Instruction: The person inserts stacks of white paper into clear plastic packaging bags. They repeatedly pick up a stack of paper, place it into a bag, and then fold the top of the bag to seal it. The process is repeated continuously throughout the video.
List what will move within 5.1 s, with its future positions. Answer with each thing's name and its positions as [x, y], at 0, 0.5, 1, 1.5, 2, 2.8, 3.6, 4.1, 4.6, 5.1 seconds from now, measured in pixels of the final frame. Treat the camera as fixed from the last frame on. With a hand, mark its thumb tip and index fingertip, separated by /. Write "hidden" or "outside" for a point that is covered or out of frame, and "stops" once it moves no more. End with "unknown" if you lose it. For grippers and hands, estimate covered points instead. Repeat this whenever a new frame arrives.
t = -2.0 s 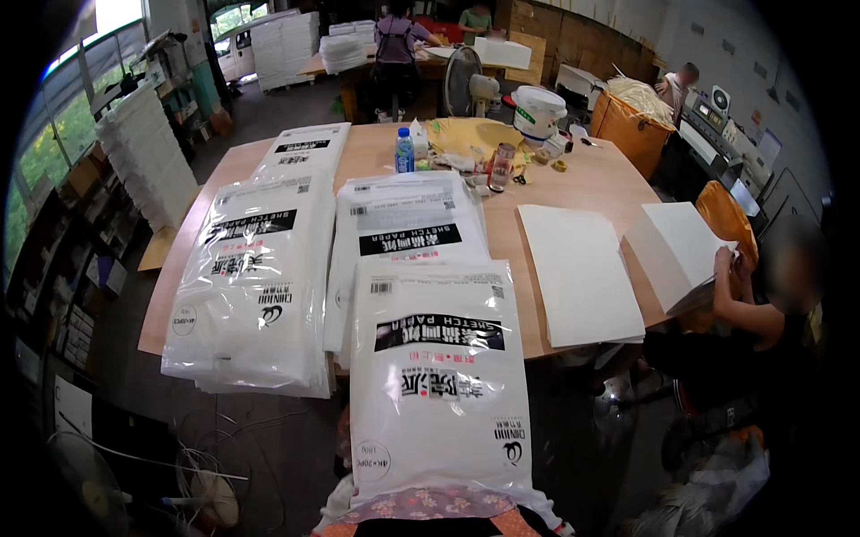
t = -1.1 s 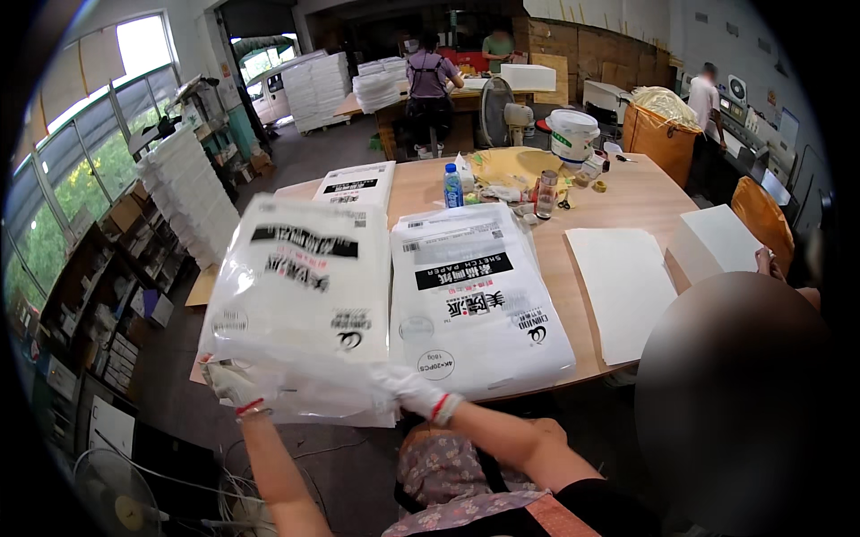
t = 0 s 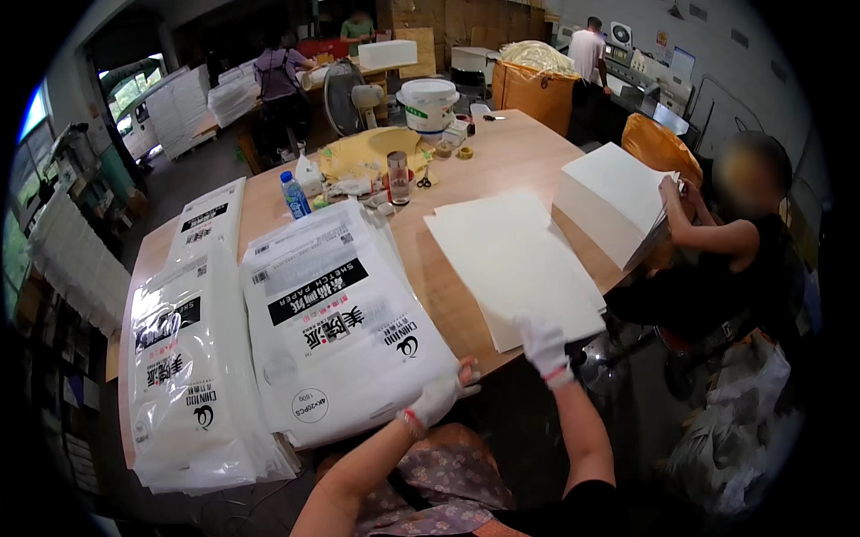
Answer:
stack of white paper: [517, 268] [510, 375] [511, 378] [441, 414] [405, 431] [397, 398] [381, 412] [152, 359] [186, 369] [186, 369]
printed clear plastic bag: [343, 322] [343, 322] [343, 322] [338, 317] [328, 324] [374, 351] [384, 406] [154, 354] [185, 366] [185, 366]
left hand: [467, 373]/[473, 369] [502, 449]/[493, 407] [385, 406]/[380, 402] [380, 370]/[388, 374] [354, 285]/[361, 278] [380, 445]/[374, 441] [360, 510]/[362, 510] [114, 462]/[113, 449] [253, 517]/[258, 513] [384, 450]/[383, 447]
right hand: [524, 330]/[522, 323] [536, 387]/[513, 387] [532, 418]/[535, 403] [515, 476]/[519, 466] [487, 490]/[510, 488] [477, 382]/[479, 355] [532, 439]/[524, 429] [256, 438]/[257, 436] [469, 354]/[491, 322] [522, 311]/[528, 301]

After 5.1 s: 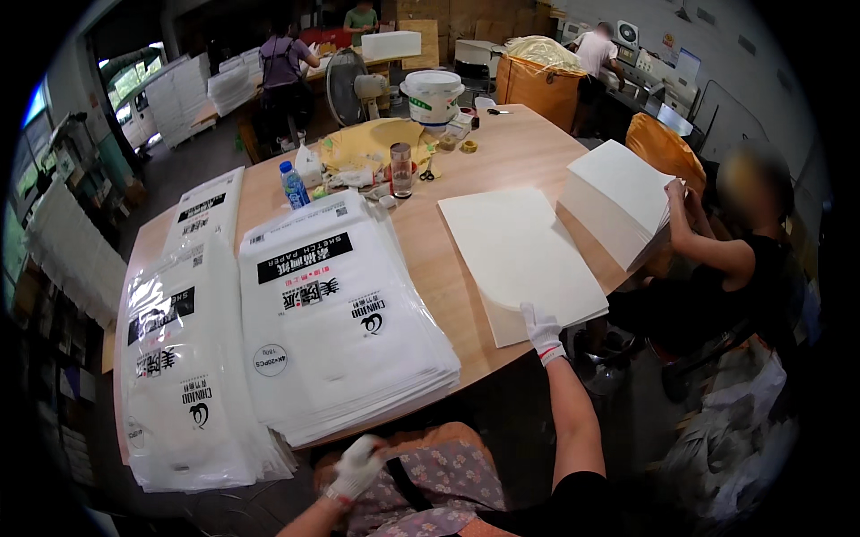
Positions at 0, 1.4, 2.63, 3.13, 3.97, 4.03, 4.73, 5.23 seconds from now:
stack of white paper: [524, 258] [480, 379] [382, 387] [384, 419] [176, 368] stops
printed clear plastic bag: [336, 306] [335, 307] [370, 358] [383, 415] [176, 365] stops
stack of white paper: hidden [513, 290] [513, 290] [513, 290] [513, 290] [513, 290] [520, 317] [519, 375]
left hand: [383, 450]/[382, 447] [370, 361]/[371, 363] [340, 483]/[337, 473] [354, 536]/[353, 523] [178, 491]/[174, 489] [209, 504]/[203, 501] [471, 365]/[479, 364] [503, 450]/[498, 415]
right hand: [524, 309]/[530, 299] [517, 454]/[520, 440] [517, 420]/[519, 420] [490, 455]/[483, 451] [336, 406]/[327, 391] [396, 372]/[396, 355] [512, 386]/[510, 382] [508, 407]/[510, 402]

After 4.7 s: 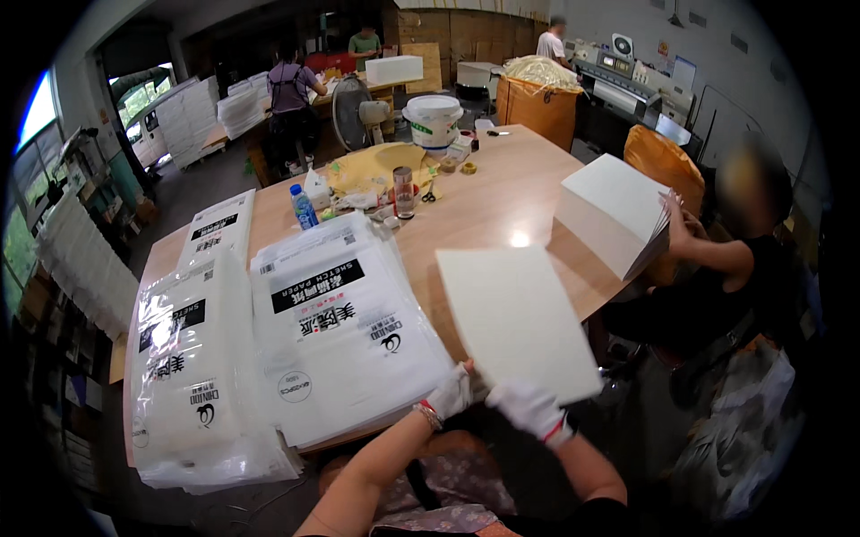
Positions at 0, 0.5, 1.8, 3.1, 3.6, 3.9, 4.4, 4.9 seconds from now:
stack of white paper: [513, 322] [514, 378] [415, 386] [387, 416] [167, 348] [189, 367] stops
printed clear plastic bag: [343, 329] [343, 329] [369, 319] [389, 414] [167, 344] [189, 364] stops
stack of white paper: hidden hidden hidden [505, 283] [505, 283] [505, 283] [508, 272] [502, 347]
left hand: [471, 372]/[479, 371] [502, 453]/[497, 420] [471, 397]/[472, 374] [356, 508]/[358, 510] [109, 450]/[109, 433] [167, 474]/[168, 465] [322, 492]/[319, 486] [459, 369]/[465, 366]
right hand: [509, 391]/[508, 388] [508, 413]/[510, 408] [473, 410]/[474, 388] [537, 436]/[530, 431] [262, 441]/[253, 426] [281, 452]/[278, 450] [509, 352]/[521, 324] [521, 394]/[510, 392]

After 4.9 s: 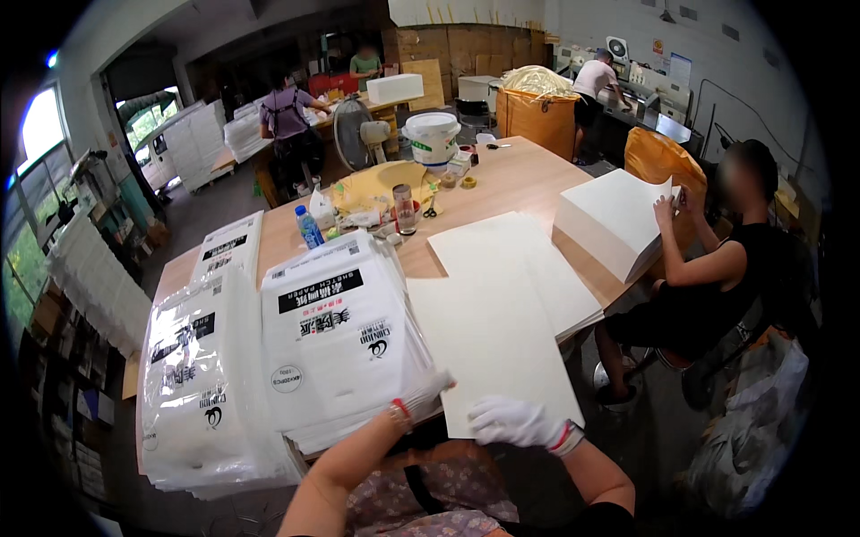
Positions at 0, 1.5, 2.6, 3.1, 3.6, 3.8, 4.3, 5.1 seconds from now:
stack of white paper: [492, 352] [416, 382] [396, 408] [386, 432] [335, 424] [191, 377] [200, 381] [200, 381]
printed clear plastic bag: [336, 329] [354, 329] [373, 366] [388, 430] [336, 420] [192, 374] [200, 379] [200, 379]
stack of white paper: [517, 262] [517, 262] [517, 262] [517, 262] [517, 262] [517, 262] [517, 262] [511, 279]
left hand: [454, 376]/[461, 374] [471, 394]/[482, 374] [366, 456]/[363, 450] [339, 527]/[332, 522] outside/[267, 532] [117, 488]/[125, 475] [228, 524]/[231, 521] [442, 406]/[446, 405]
right hand: [515, 398]/[505, 397] [447, 411]/[455, 404] [489, 401]/[489, 391] [495, 504]/[489, 499] [440, 453]/[432, 451] [305, 428]/[299, 425] [407, 404]/[412, 390] [513, 331]/[512, 325]

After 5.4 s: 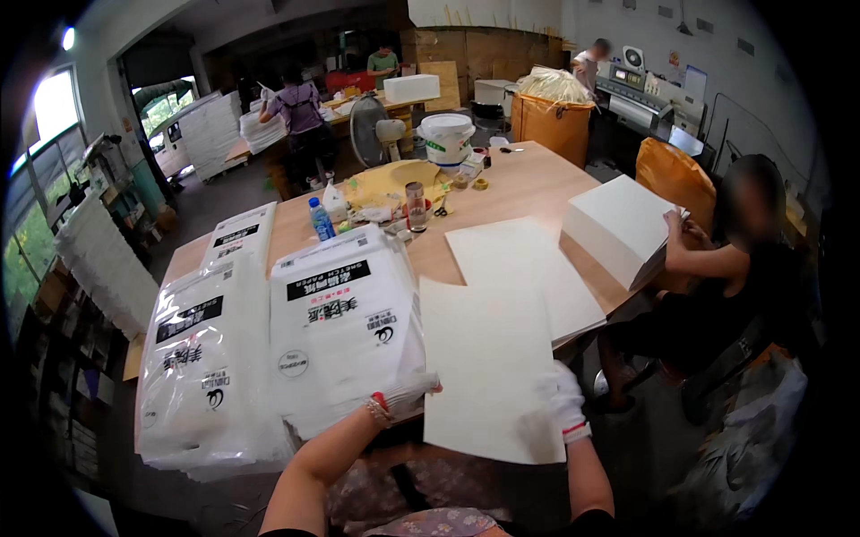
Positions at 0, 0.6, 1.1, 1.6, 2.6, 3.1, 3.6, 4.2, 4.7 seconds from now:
stack of white paper: [489, 369] [505, 384] [416, 391] [406, 386] [389, 410] [254, 362] [203, 365] stops
printed clear plastic bag: [343, 320] [343, 320] [324, 314] [344, 295] [386, 408] [251, 361] [203, 362] stops
stack of white paper: [527, 266] [527, 266] [527, 266] [527, 266] [527, 266] [527, 266] [527, 266] [513, 279] [493, 368]
left hand: [442, 386]/[448, 379] [354, 374]/[342, 365] [343, 294]/[347, 297] [430, 383]/[429, 366] [334, 527]/[334, 526] [158, 479]/[164, 455] [199, 487]/[201, 484] [354, 469]/[352, 464] [445, 387]/[449, 383]
right hand: [543, 386]/[527, 388] [509, 419]/[514, 412] [467, 440]/[484, 433] [457, 370]/[470, 347] [510, 487]/[504, 469] [362, 410]/[357, 404] [323, 426]/[320, 416] [513, 329]/[518, 324] [544, 385]/[536, 383]

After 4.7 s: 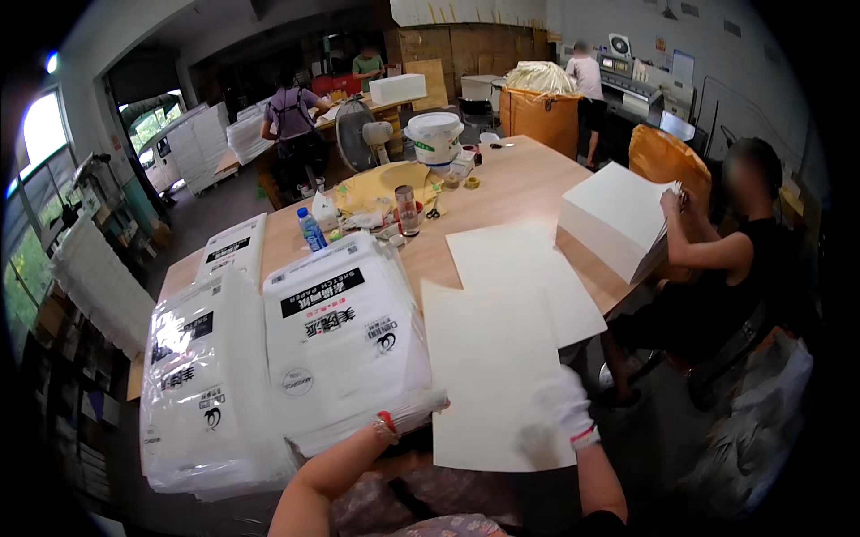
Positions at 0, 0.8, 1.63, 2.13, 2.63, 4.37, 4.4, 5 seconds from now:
stack of white paper: [494, 376] [495, 374] [429, 384] [405, 420] [393, 425] [198, 384] stops
printed clear plastic bag: [343, 333] [327, 335] [338, 306] [365, 326] [383, 426] [198, 381] stops
stack of white paper: [531, 271] [531, 271] [531, 271] [531, 271] [531, 271] [491, 303] [487, 310] [493, 398]
left hand: [447, 397]/[451, 393] [363, 378]/[359, 381] [431, 382]/[431, 359] [320, 424]/[321, 418] outside/[344, 533] [461, 403]/[471, 400] [470, 385]/[482, 384] [495, 458]/[488, 430]
right hand: [549, 388]/[540, 386] [517, 441]/[519, 431] [463, 375]/[471, 348] [469, 368]/[470, 345] [511, 487]/[518, 460] [523, 382]/[520, 381] [518, 383]/[514, 385] [506, 421]/[508, 422]

